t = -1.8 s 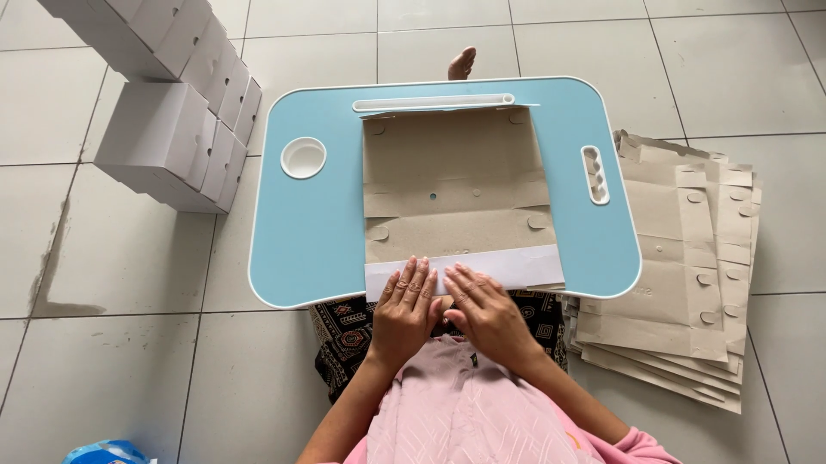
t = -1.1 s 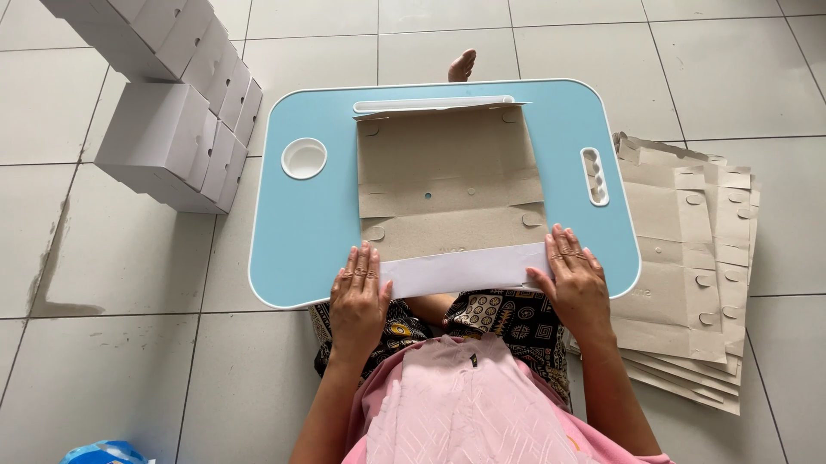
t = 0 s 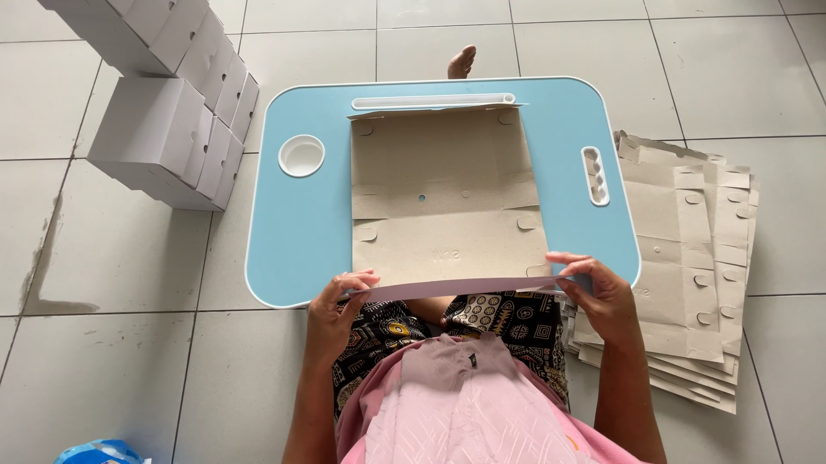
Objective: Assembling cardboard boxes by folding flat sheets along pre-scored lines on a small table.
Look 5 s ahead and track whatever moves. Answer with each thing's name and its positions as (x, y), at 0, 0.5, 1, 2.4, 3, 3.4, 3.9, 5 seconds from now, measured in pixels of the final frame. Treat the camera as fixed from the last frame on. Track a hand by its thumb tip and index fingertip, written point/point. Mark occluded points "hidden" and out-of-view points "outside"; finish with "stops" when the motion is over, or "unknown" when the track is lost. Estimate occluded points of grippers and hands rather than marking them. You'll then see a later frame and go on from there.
left hand: (371, 293)/(370, 293) (365, 285)/(371, 291) (398, 309)/(388, 272) (439, 311)/(481, 276) (441, 309)/(482, 274) (448, 311)/(483, 272) (318, 238)/(322, 209) (469, 209)/(458, 168)
right hand: (555, 285)/(560, 280) (556, 276)/(555, 275) (521, 316)/(542, 257) (565, 216)/(570, 188) (527, 194)/(516, 160) (457, 190)/(466, 157) (455, 189)/(466, 156) (465, 185)/(466, 158)

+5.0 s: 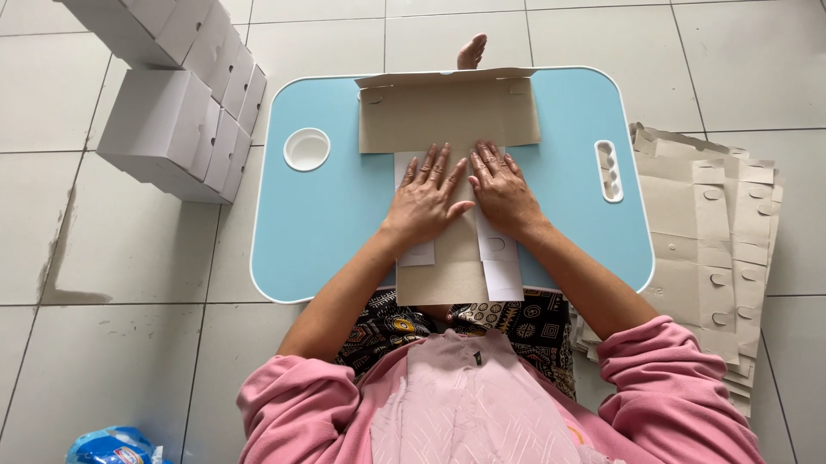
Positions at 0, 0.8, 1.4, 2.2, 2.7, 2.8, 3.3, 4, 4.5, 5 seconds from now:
left hand: (474, 205)/(463, 162) (489, 216)/(493, 179) (492, 219)/(494, 180) (368, 105)/(360, 71) (413, 124)/(413, 117) (411, 124)/(411, 115) (412, 126)/(400, 58) (426, 115)/(418, 82) (432, 107)/(419, 76) (385, 99)/(374, 74)
right hand: (470, 179)/(472, 151) (537, 97)/(529, 84) (474, 98)/(469, 82) (478, 102)/(473, 80) (485, 94)/(516, 50) (487, 91)/(532, 56) (476, 99)/(492, 55) (469, 99)/(479, 77) (467, 89)/(485, 62) (513, 88)/(510, 70)

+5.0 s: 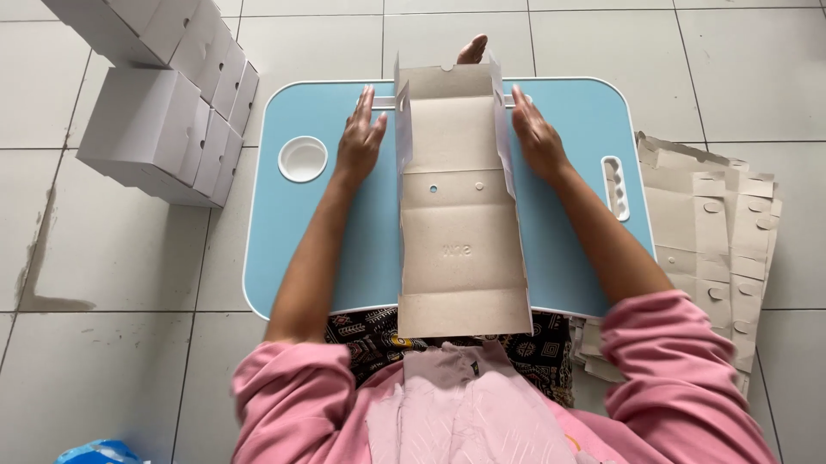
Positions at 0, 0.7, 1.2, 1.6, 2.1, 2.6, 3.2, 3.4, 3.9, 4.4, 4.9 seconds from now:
brown and white cardboard box blank: (457, 198) (449, 204) (448, 208) (450, 207) (451, 205) (443, 205) (442, 210) (443, 211) (431, 213) (428, 208) (429, 207)
left hand: (382, 117)/(371, 90) (453, 298)/(433, 250) (430, 336)/(415, 277) (421, 335)/(417, 311) (428, 336)/(414, 304) (410, 298)/(410, 281) (379, 291)/(387, 274) (373, 287)/(379, 268) (491, 330)/(479, 310) (480, 328)/(477, 303) (474, 323)/(475, 302)
right hand: (517, 111)/(513, 89) (476, 306)/(486, 256) (496, 343)/(503, 288) (498, 347)/(503, 310) (497, 343)/(504, 307) (504, 312)/(500, 301) (507, 294)/(519, 309) (508, 293)/(503, 281) (485, 303)/(472, 280) (502, 304)/(497, 277) (494, 312)/(494, 284)

